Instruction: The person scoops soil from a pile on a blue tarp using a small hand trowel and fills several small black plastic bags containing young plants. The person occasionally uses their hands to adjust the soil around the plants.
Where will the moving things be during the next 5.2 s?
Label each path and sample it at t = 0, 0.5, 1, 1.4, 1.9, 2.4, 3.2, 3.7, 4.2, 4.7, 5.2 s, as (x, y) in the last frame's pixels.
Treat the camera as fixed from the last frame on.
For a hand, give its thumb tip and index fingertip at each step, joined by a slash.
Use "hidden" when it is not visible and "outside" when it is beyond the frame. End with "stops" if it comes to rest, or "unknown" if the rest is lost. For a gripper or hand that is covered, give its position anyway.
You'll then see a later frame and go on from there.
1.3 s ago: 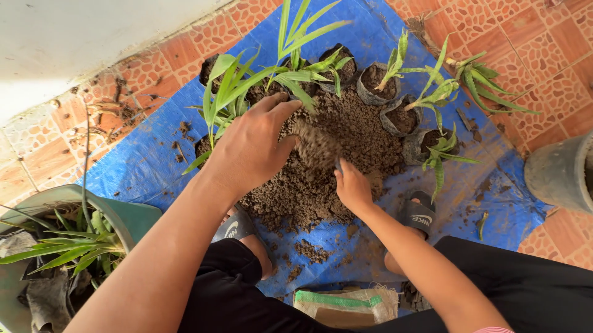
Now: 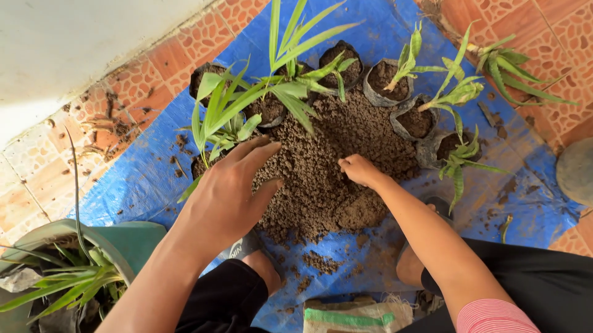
small metal hand trowel: (339, 163) (346, 152) (334, 164) (338, 268) (304, 203) (305, 188) (321, 164) (300, 194) (333, 166) (358, 136) (326, 153)
left hand: (276, 187)/(277, 143) (276, 190)/(282, 150) (275, 189)/(280, 148) (267, 195)/(271, 155) (257, 198)/(259, 156) (258, 195)/(263, 152) (257, 201)/(260, 159) (258, 203)/(264, 159) (258, 205)/(265, 163) (258, 205)/(264, 165) (261, 201)/(267, 161)
right hand: (340, 161)/(343, 172) (356, 165)/(347, 174) (329, 187)/(336, 177) (344, 278)/(344, 282) (304, 205)/(300, 213) (310, 199)/(303, 207) (328, 177)/(317, 180) (303, 209)/(310, 214) (337, 182)/(340, 189) (363, 150)/(369, 146) (331, 167)/(328, 172)

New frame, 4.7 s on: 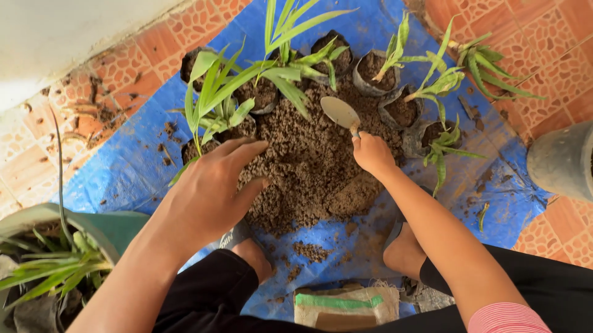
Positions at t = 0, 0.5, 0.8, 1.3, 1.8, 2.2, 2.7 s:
small metal hand trowel: (351, 125) (320, 142) (329, 150) (365, 169) (376, 172) (376, 162) (386, 139)
left hand: (261, 185)/(266, 143) (264, 182)/(268, 140) (270, 173)/(278, 135) (333, 174)/(340, 127) (330, 158)/(342, 139) (326, 153)/(334, 138) (333, 152)/(323, 133)
right hand: (356, 138)/(362, 135) (325, 155)/(322, 161) (342, 161)/(334, 169) (388, 187)/(369, 178) (403, 192)/(387, 176) (398, 191)/(395, 170) (393, 186)/(397, 164)

